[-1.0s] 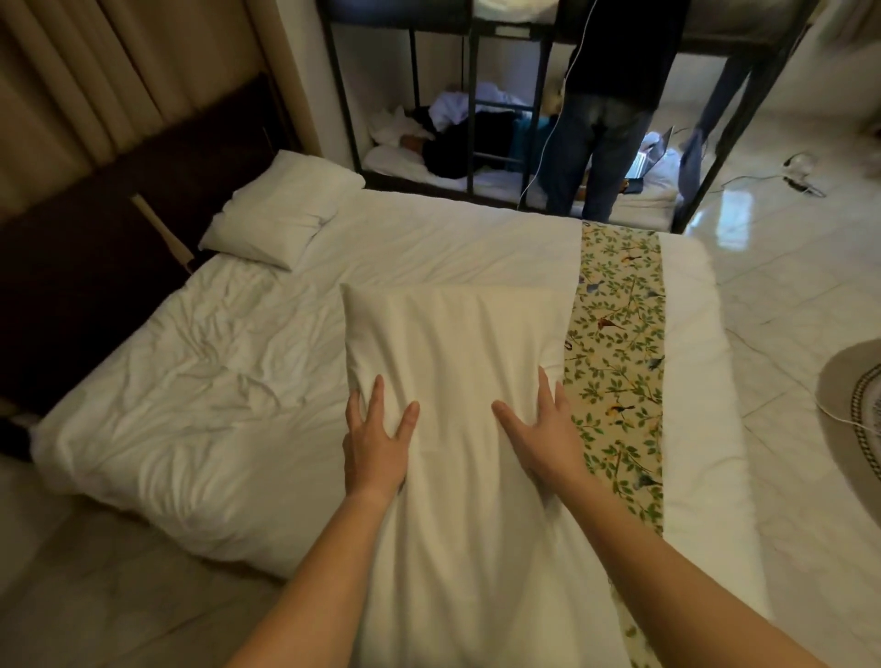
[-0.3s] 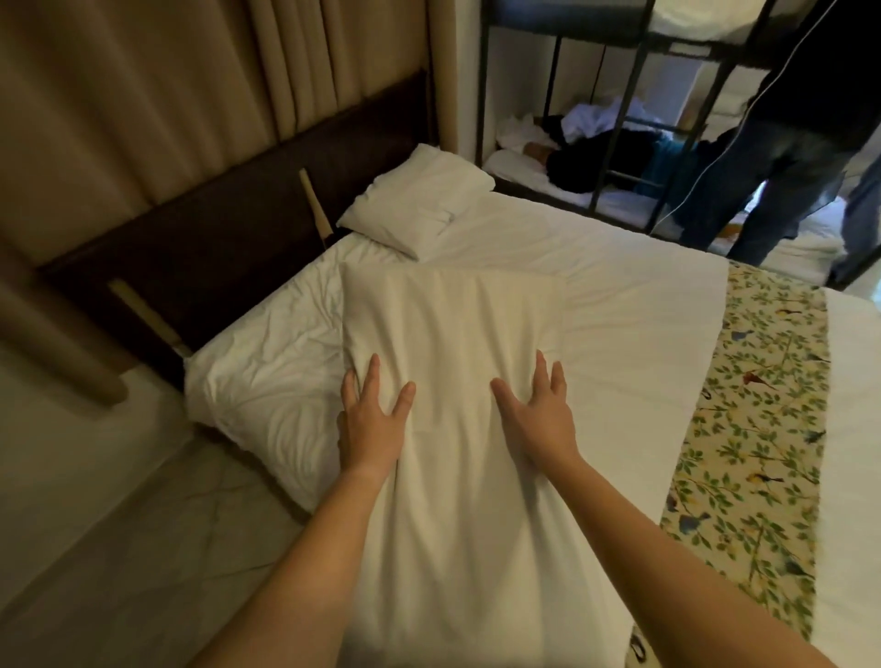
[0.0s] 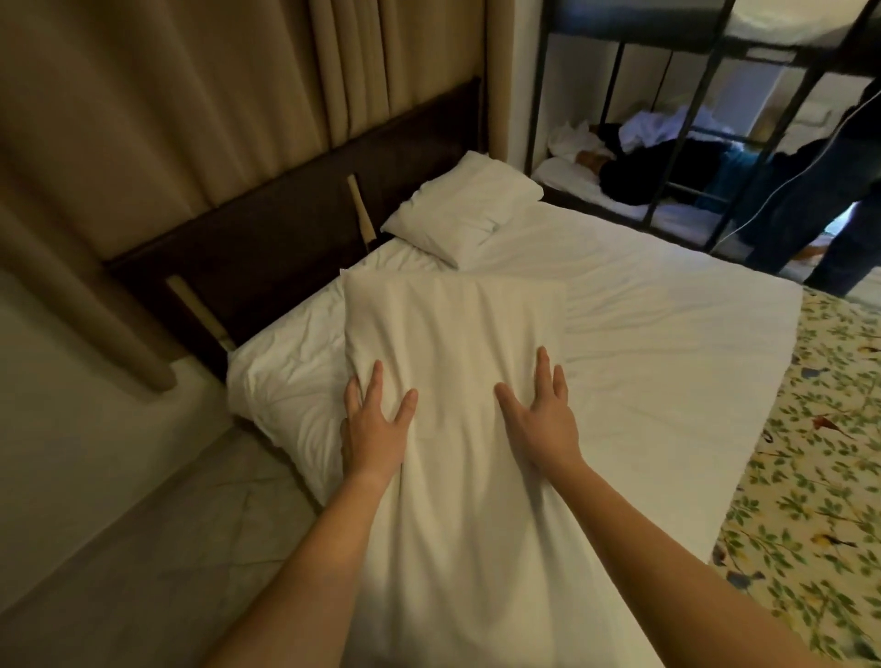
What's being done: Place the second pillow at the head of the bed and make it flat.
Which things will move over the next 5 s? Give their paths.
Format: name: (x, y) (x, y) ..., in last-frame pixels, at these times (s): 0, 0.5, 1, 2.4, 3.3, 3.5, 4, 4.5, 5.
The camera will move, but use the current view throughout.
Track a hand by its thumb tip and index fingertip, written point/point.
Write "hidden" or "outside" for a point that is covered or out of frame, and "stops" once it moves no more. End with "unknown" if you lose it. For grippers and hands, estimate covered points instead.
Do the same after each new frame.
white pillow: (461, 448) (412, 406) (312, 356) (325, 260) (328, 275) (331, 279) (337, 278) (343, 284) (342, 288)
left hand: (414, 392)/(378, 362) (365, 358)/(337, 334) (279, 310)/(266, 291) (315, 230)/(317, 219) (324, 253)/(328, 244) (328, 256)/(331, 247) (340, 254)/(343, 240) (352, 261)/(359, 251) (341, 252)/(346, 245)
right hand: (499, 385)/(543, 346) (443, 350)/(478, 321) (345, 313)/(386, 295) (353, 240)/(386, 240) (351, 265)/(379, 268) (356, 269)/(382, 272) (370, 264)/(393, 263) (381, 264)/(398, 263) (392, 274)/(410, 281)

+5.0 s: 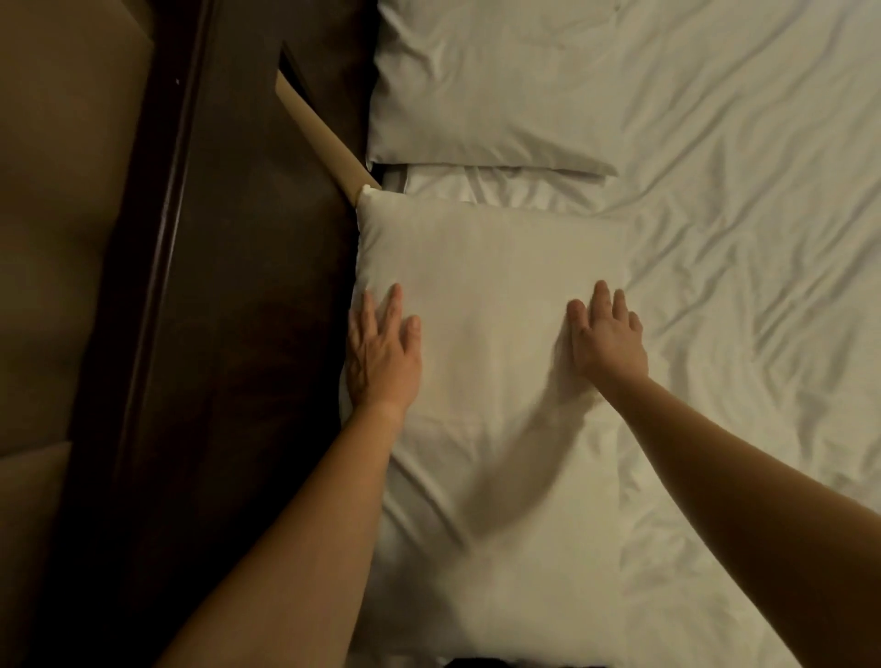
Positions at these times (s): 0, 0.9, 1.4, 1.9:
white pillow: (489, 402) (490, 419) (486, 432) (480, 431)
left hand: (412, 319)/(393, 286) (429, 421)/(417, 378) (470, 495)/(457, 443) (431, 522)/(413, 474)
right hand: (575, 304)/(601, 284) (577, 414)/(599, 382) (499, 499)/(529, 442) (544, 529)/(582, 480)

